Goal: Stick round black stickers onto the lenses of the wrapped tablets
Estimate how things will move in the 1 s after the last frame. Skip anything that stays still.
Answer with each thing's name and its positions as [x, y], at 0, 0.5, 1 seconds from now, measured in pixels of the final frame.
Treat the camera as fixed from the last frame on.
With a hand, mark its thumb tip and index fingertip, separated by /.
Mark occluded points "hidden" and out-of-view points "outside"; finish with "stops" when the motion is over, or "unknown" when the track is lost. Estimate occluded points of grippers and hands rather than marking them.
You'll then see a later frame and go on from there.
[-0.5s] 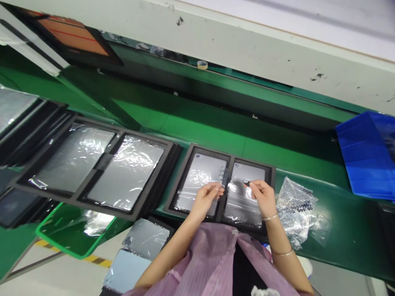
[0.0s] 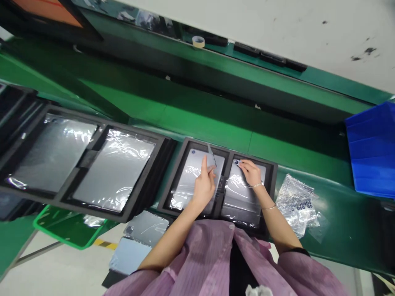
clear sticker backing strip: [211, 158] [220, 150] [224, 140]
left hand: [212, 174]/[209, 158] [229, 167]/[223, 156] [233, 160]/[229, 146]

